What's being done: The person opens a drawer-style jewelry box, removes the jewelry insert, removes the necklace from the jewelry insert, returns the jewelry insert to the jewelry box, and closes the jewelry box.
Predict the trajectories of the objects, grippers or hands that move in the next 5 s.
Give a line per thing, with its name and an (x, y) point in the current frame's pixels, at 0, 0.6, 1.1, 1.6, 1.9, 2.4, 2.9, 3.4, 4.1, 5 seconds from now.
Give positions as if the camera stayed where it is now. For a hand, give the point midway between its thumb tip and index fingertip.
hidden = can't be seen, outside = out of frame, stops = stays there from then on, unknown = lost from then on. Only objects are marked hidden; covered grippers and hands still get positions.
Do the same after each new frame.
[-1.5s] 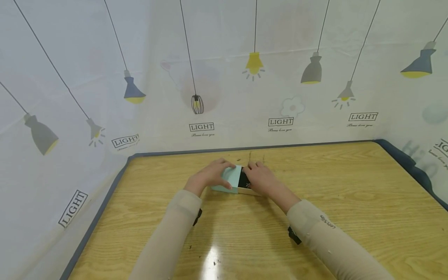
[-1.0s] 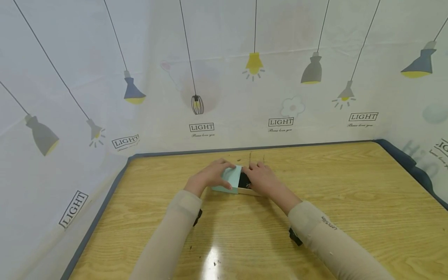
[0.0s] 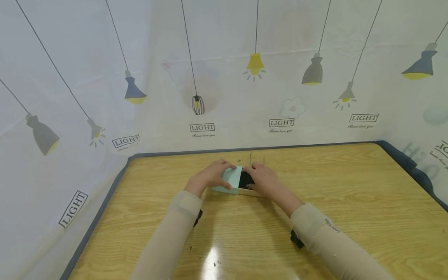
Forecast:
black square jewelry insert: (246, 179) (246, 179) (251, 178) (251, 178) (251, 177) (253, 175) (253, 170) (250, 166) (247, 160) (241, 155)
silver necklace: (250, 185) (250, 185) (251, 179) (251, 178) (252, 177) (254, 173) (254, 168) (253, 164) (251, 159) (246, 156)
right hand: (245, 177) (248, 172) (249, 169) (251, 167) (251, 166) (253, 164) (255, 160) (255, 158) (254, 153) (249, 151)

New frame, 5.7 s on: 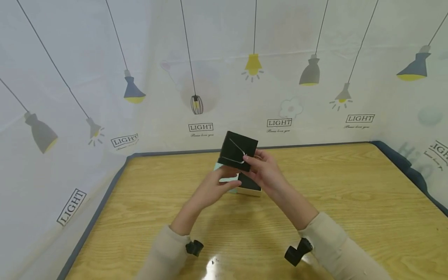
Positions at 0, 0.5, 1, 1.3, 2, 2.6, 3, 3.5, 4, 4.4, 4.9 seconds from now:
black square jewelry insert: (238, 152) (238, 154) (238, 161) (237, 165) (242, 175) (247, 183) (246, 187) (247, 192) (246, 194) stops
silver necklace: (241, 157) (238, 162) (236, 170) (235, 172) (240, 181) (244, 189) (246, 193) (246, 197) (244, 199) stops
left hand: (241, 172) (230, 156) (228, 160) (228, 163) (234, 169) (239, 174) (240, 175) (240, 179) stops
right hand: (245, 153) (243, 159) (250, 159) (252, 153) (251, 147) (242, 157) (240, 164) (241, 170) (243, 172) (245, 172) (249, 174)

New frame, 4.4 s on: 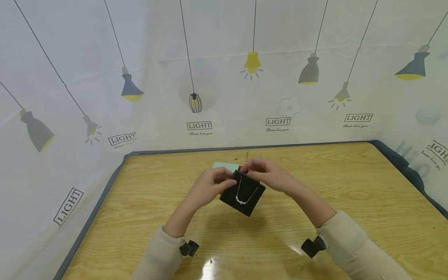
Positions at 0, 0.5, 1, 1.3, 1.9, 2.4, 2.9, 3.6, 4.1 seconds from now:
right hand: (244, 171) (248, 173) (251, 171) (252, 171) (253, 177) (254, 179) (252, 178) (253, 182) (255, 184)

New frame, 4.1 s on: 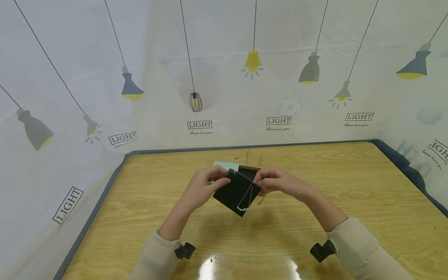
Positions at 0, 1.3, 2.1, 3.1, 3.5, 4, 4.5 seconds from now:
silver necklace: (246, 201) (246, 201) (249, 200) (262, 189) (264, 188) (269, 184) (273, 179)
right hand: (256, 183) (257, 184) (259, 183) (262, 178) (265, 176) (270, 173) (275, 168)

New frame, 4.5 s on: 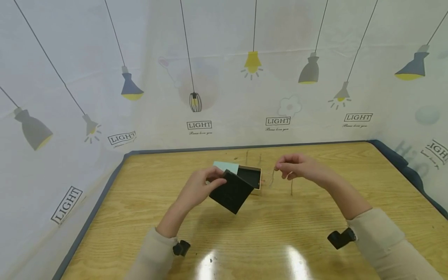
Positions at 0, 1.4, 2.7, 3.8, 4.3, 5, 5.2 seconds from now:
black square jewelry insert: (231, 191) (223, 183) (219, 184) (219, 184) (219, 185) (222, 184) (223, 184)
silver necklace: (273, 179) (298, 154) (316, 157) (319, 171) (318, 172) hidden hidden
left hand: (227, 178) (220, 171) (215, 172) (215, 172) (216, 172) stops
right hand: (275, 168) (299, 144) (315, 143) (318, 157) (318, 160) (303, 161) (298, 162)

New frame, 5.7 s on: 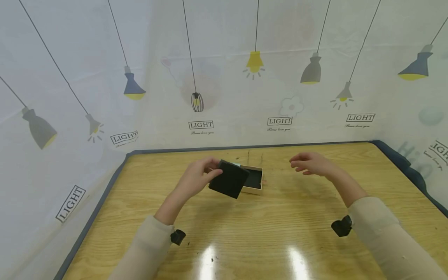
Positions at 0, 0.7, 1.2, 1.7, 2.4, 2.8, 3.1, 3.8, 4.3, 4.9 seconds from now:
black square jewelry insert: (229, 180) (231, 177) (233, 177) (234, 178) (237, 177) (239, 177) (239, 178) (246, 173) (250, 170) (255, 174)
left hand: (223, 168) (225, 165) (226, 166) (228, 166) (231, 166) (232, 166) (233, 167) (228, 172) (228, 178) (228, 179)
right hand: (288, 161) (275, 163) (271, 164) (265, 165) (254, 167) (252, 171) (252, 173) (257, 166) (260, 164) (262, 163)

